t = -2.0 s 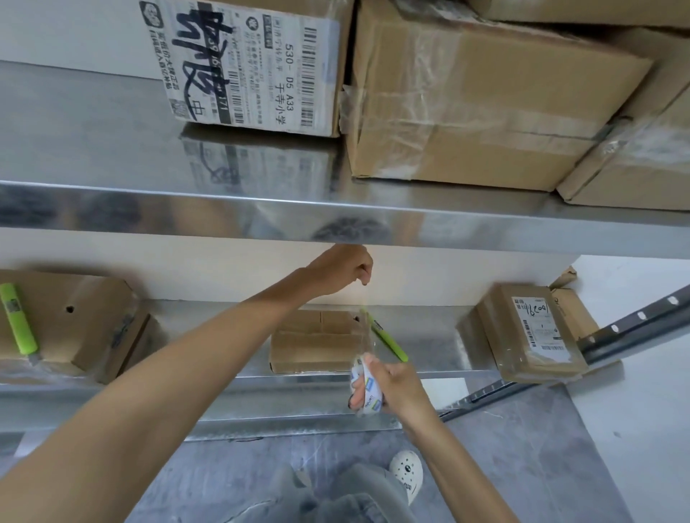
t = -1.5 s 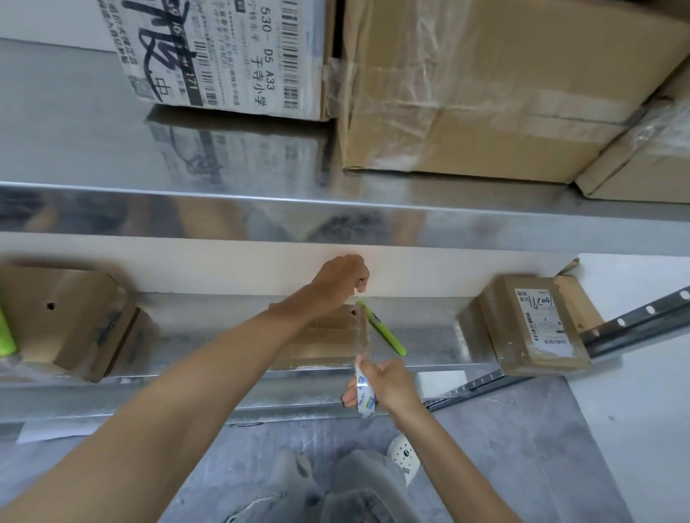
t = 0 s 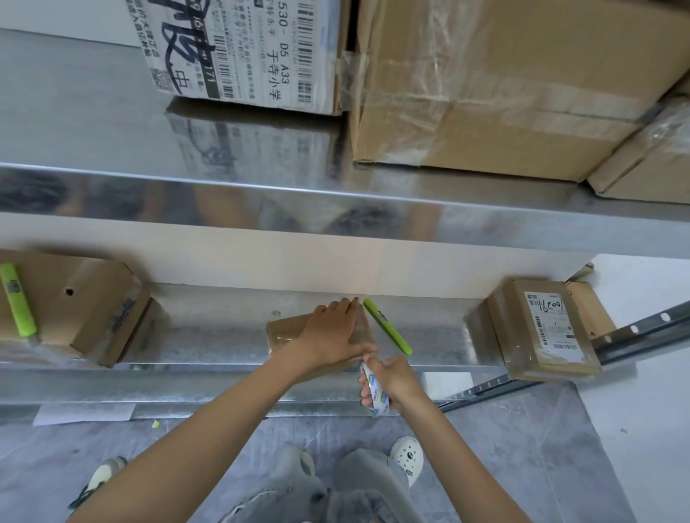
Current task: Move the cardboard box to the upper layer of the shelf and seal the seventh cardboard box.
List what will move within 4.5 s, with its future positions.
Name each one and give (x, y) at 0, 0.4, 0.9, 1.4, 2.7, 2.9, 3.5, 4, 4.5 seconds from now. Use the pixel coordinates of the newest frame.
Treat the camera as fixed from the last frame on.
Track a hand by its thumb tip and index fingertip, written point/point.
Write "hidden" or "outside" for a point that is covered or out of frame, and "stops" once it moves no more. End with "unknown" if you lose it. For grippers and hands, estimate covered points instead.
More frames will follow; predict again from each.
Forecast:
roll of clear tape: (375, 388) (370, 385) (368, 385) (377, 351) (369, 364) (372, 367) (377, 369) (374, 367) (368, 352)
left hand: (375, 344)/(357, 300) (362, 309)/(353, 305) (355, 316)/(354, 306) (345, 339)/(347, 307) (375, 322)/(350, 310) (365, 297)/(352, 303) (377, 320)/(374, 295) (361, 322)/(362, 288) (341, 315)/(348, 290)
right hand: (364, 354)/(362, 383) (368, 357)/(361, 392) (367, 355)/(358, 389) (383, 324)/(367, 356) (367, 336)/(358, 361) (367, 339)/(359, 362) (370, 339)/(362, 365) (369, 339)/(362, 364) (369, 328)/(358, 359)

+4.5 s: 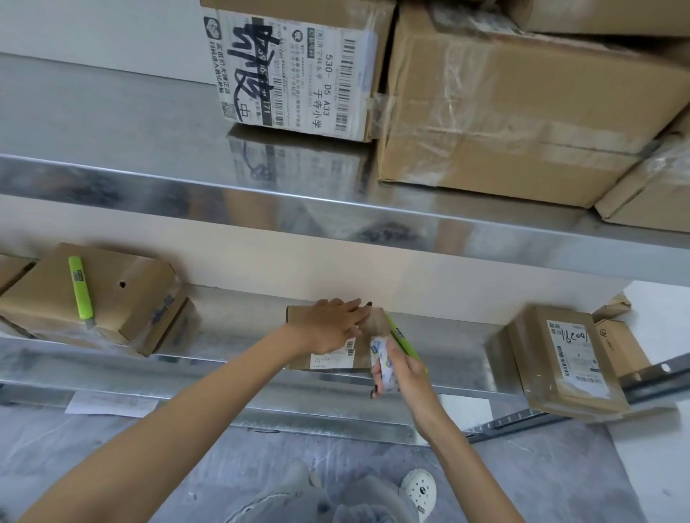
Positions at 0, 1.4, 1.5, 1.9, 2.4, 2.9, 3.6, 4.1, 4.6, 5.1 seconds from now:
small cardboard box: (336, 340) (337, 337) (337, 338) (337, 338) (337, 340) (338, 341) (336, 326) (336, 323) stops
roll of clear tape: (383, 363) (376, 389) (376, 390) (374, 406) (375, 407) (375, 387) (377, 369) (376, 376) (379, 377) (383, 374)
left hand: (360, 327)/(368, 304) (345, 307)/(340, 310) (346, 307)/(341, 310) (346, 320)/(363, 309) (382, 359)/(367, 312) (379, 330)/(364, 326) (372, 303)/(374, 300) (366, 309)/(373, 299) (362, 335)/(361, 335) (385, 357)/(384, 346)
right hand: (385, 340)/(373, 369) (376, 366)/(364, 397) (377, 366)/(365, 398) (375, 380)/(365, 410) (376, 380)/(364, 408) (381, 368)/(369, 406) (375, 341)/(366, 373) (376, 351)/(366, 377) (383, 352)/(371, 377) (382, 345)/(364, 361)

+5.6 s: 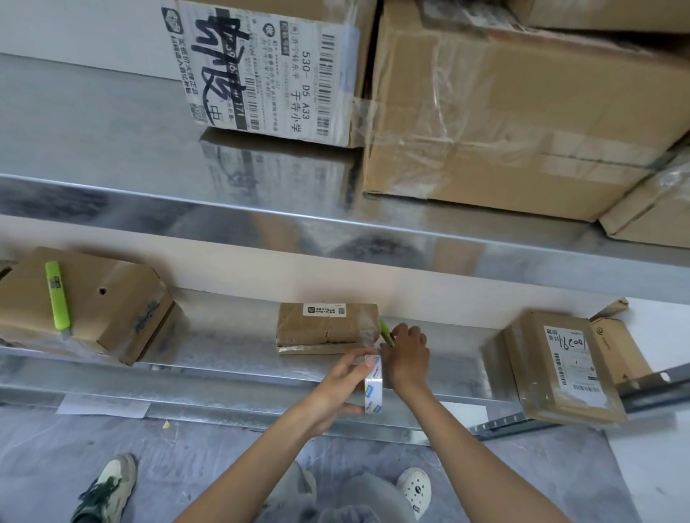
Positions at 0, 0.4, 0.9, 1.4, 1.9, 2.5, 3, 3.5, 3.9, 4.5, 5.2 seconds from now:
roll of clear tape: (372, 384) (362, 388) (354, 387) (360, 395) (358, 394) (351, 397) (353, 386) (363, 386) (365, 361) (365, 314) (381, 304)
green utility knife: (388, 335) (412, 341) (428, 332) (413, 323) (391, 342) (382, 339) (388, 326) (403, 350) (397, 340) stops
left hand: (376, 358)/(381, 353) (363, 361)/(373, 360) (362, 359)/(369, 361) (370, 366)/(374, 367) (365, 361)/(371, 364) (357, 364)/(365, 365) (358, 355)/(365, 354) (373, 358)/(376, 356) (377, 337)/(378, 328) (367, 286)/(364, 290) (355, 295)/(360, 305)
right hand: (387, 342)/(395, 335) (411, 333)/(408, 334) (433, 317)/(425, 308) (411, 319)/(413, 315) (391, 339)/(389, 342) (357, 340)/(361, 321) (391, 336)/(381, 323) (410, 356)/(398, 325) (379, 337)/(358, 348) (362, 300)/(350, 317) (368, 306)/(367, 326)

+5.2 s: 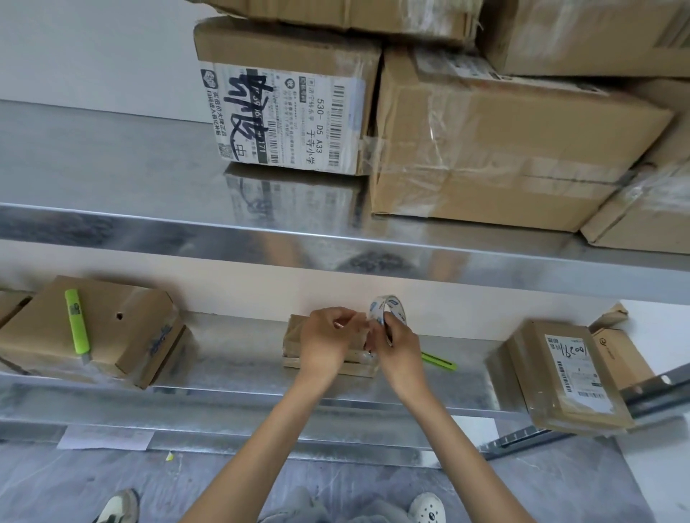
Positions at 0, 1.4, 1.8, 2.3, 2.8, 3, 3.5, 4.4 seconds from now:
small cardboard box: (332, 347) (332, 347) (333, 344) (333, 345) (335, 346) (333, 345) (336, 356) (340, 364)
roll of clear tape: (387, 318) (387, 327) (422, 327) (432, 348) stops
left hand: (363, 310)/(368, 320) (384, 305)/(371, 309) (353, 312)/(356, 316) (348, 314)/(348, 332) (353, 317)/(349, 333) (351, 317)/(348, 333) (350, 345)/(348, 358) (354, 392)/(341, 338)
right hand: (375, 321)/(376, 340) (387, 302)/(387, 343) (413, 326)/(413, 342) (392, 344)/(400, 335) (382, 382)/(372, 342) (389, 413)/(376, 360) (363, 371)/(364, 329) (374, 423)/(371, 360)

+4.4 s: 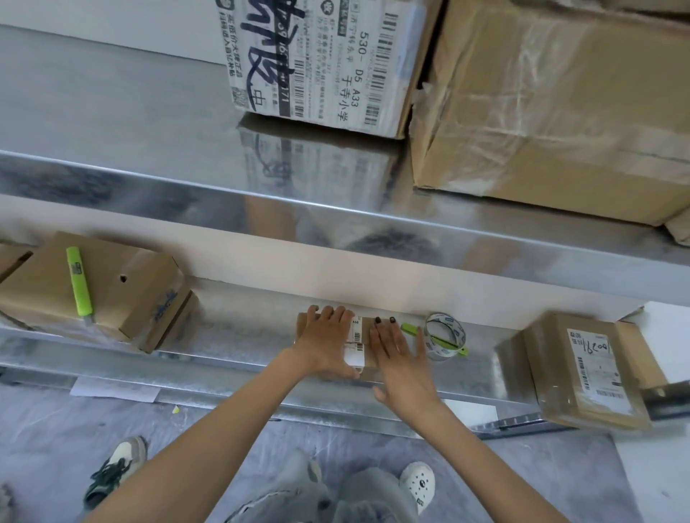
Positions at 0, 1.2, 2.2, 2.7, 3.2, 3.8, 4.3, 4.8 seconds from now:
small cardboard box: (350, 344) (348, 341) (361, 331) (358, 341) (361, 340) (357, 349) (362, 347) (366, 352)
left hand: (363, 372)/(352, 316) (366, 368)/(351, 309) (372, 347)/(366, 303) (373, 347)/(361, 320) (375, 351)/(362, 320) (347, 379)/(362, 314) (349, 376)/(360, 313) (344, 393)/(359, 323)
right hand: (381, 404)/(382, 341) (388, 356)/(381, 313) (392, 353)/(395, 331) (401, 367)/(398, 337) (386, 352)/(388, 311) (388, 415)/(389, 366) (390, 416)/(392, 352) (381, 388)/(388, 316)

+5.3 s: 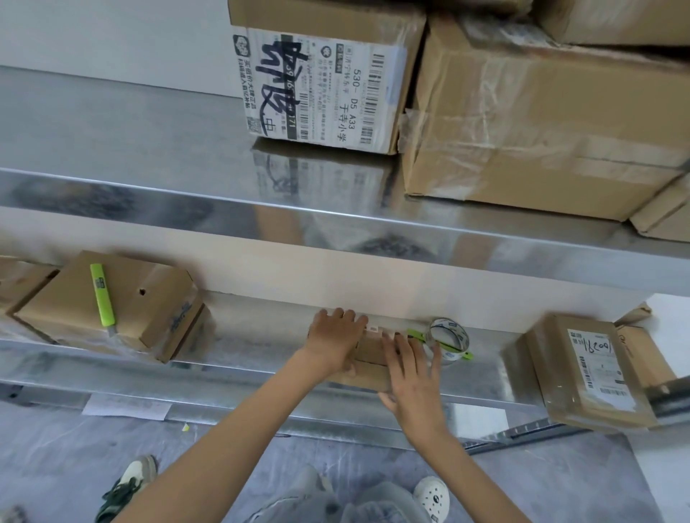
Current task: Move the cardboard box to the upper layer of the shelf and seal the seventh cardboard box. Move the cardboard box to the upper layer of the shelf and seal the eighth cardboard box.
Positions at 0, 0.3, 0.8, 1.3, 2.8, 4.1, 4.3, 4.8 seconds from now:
small cardboard box: (362, 354) (364, 358) (360, 357) (396, 332) outside outside stops
left hand: (351, 371)/(358, 322) (348, 375)/(359, 321) (331, 326)/(309, 320) (336, 315)/(337, 303) outside unknown
right hand: (380, 411)/(390, 343) (372, 372)/(381, 329) (401, 341)/(402, 348) (455, 337)/(455, 321) unknown

